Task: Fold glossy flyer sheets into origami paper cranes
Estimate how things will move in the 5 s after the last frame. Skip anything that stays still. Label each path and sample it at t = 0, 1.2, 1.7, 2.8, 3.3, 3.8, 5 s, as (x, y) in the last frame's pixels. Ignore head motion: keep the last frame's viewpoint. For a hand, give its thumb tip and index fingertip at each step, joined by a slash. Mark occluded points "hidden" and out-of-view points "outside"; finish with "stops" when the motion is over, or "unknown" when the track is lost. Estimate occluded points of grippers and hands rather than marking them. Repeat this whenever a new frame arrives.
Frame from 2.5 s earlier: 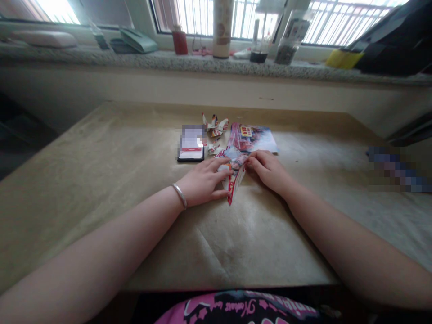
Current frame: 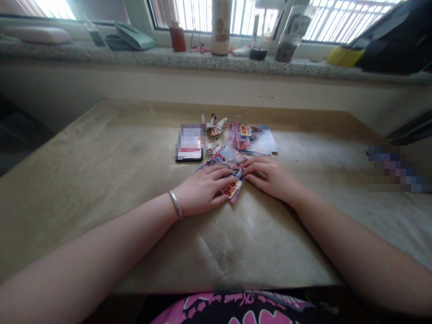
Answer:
left hand: (230, 197)/(239, 180) (227, 192)/(239, 184) (229, 193)/(240, 188) (229, 193)/(241, 183) (230, 193)/(241, 182) (230, 194)/(242, 183) (227, 191)/(235, 155)
right hand: (247, 177)/(243, 179) (252, 166)/(254, 168) (250, 166)/(251, 166) (249, 165)/(258, 170) (251, 163)/(258, 171) (248, 170)/(255, 171) (247, 178)/(252, 178)

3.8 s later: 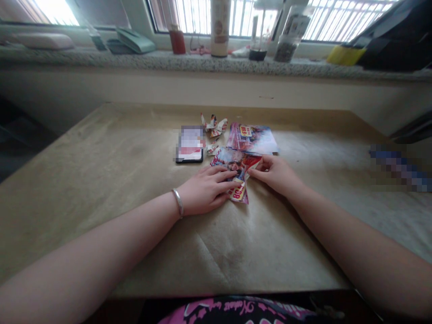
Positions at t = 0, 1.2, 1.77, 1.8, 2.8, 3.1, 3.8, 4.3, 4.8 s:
folded glossy flyer sheet: (236, 173) (234, 180) (233, 185) (233, 185) (231, 175) (230, 171) (232, 170) (229, 167) (230, 166)
left hand: (229, 195)/(242, 184) (227, 193)/(233, 156) (231, 199)/(234, 162) (231, 198)/(234, 160) (224, 182)/(225, 141) (223, 178)/(227, 151) (229, 180)/(233, 158) (230, 176)/(231, 174) (232, 179)/(228, 174)
right hand: (248, 170)/(255, 172) (247, 179)/(251, 178) (246, 182)/(251, 180) (245, 181)/(251, 179) (242, 171)/(243, 170) (246, 170)/(243, 166) (241, 175)/(236, 167) (239, 178)/(235, 174) (239, 180)/(238, 178)

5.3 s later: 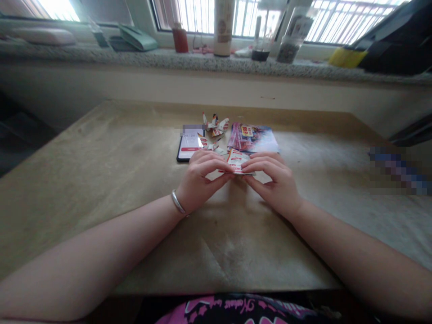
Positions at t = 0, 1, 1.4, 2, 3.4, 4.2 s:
folded glossy flyer sheet: (236, 163) (236, 164) (235, 164) (234, 165) (236, 172) (236, 174)

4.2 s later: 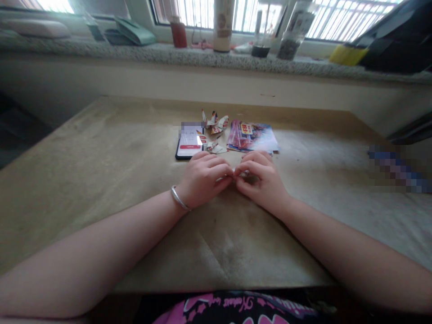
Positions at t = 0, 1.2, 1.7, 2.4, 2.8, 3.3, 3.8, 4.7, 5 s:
left hand: (233, 175)/(229, 177) (232, 175)/(227, 177) (231, 174)/(226, 177) (231, 176)/(227, 176) (223, 174)/(224, 174) (221, 171)/(227, 176) (216, 170)/(224, 173) (229, 183)/(224, 184) (230, 187)/(226, 187)
right hand: (238, 176)/(236, 178) (247, 175)/(245, 177) (247, 175)/(245, 177) (246, 174)/(244, 177) (250, 180)/(251, 183) (254, 169)/(254, 156) (256, 162)/(253, 160) (257, 173)/(256, 177) (258, 174)/(256, 174)

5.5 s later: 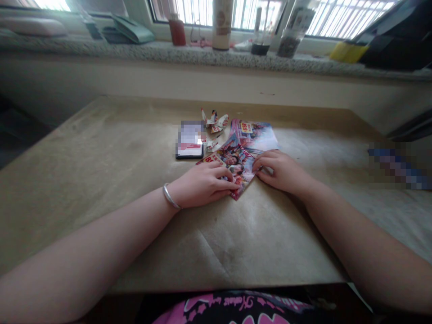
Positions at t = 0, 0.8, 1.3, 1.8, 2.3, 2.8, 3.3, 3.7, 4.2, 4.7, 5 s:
folded glossy flyer sheet: (234, 167) (231, 163) (230, 164) (231, 163) (231, 163) (230, 162) (230, 161) (230, 161) (234, 173) (232, 179) (233, 179)
left hand: (232, 192)/(239, 189) (234, 194)/(243, 187) (232, 199)/(241, 181) (232, 197)/(243, 185) (232, 194)/(243, 186) (231, 194)/(243, 184) (231, 192)/(242, 185) (230, 192)/(243, 182) (230, 192)/(242, 166) (235, 204)/(245, 155) (236, 202)/(246, 154)
right hand: (259, 174)/(253, 174) (249, 170)/(245, 171) (252, 170)/(251, 172) (250, 166)/(247, 165) (249, 162)/(245, 154) (248, 158)/(248, 155) (247, 155)/(256, 159) (244, 159)/(254, 161) (247, 164)/(250, 162) (247, 169)/(245, 164) (244, 171)/(242, 160)

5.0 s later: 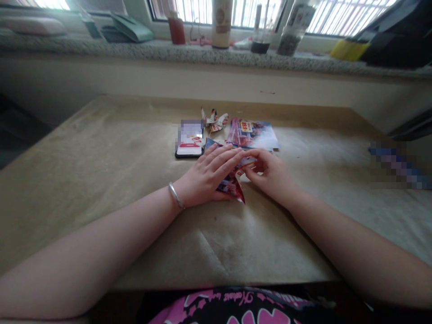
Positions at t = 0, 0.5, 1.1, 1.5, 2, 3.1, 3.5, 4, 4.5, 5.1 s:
folded glossy flyer sheet: (232, 178) (233, 173) (232, 168) (229, 169) (226, 165) (229, 158) (229, 152) (231, 152) (233, 157) (234, 156)
left hand: (235, 201)/(245, 153) (233, 191)/(240, 148) (234, 188)/(233, 140) (236, 186)/(229, 135) (230, 177)/(225, 131) (237, 173)/(235, 167) (234, 169)/(234, 168) (235, 169)/(234, 168) (231, 167)/(229, 167) (231, 168)/(230, 167)
right hand: (244, 169)/(241, 159) (239, 172)/(241, 172) (246, 164)/(244, 164) (243, 168)/(243, 166) (243, 173)/(242, 165) (241, 169)/(241, 171) (241, 168)/(244, 172) (242, 170)/(243, 173) (240, 171)/(240, 170) (246, 166)/(245, 166)

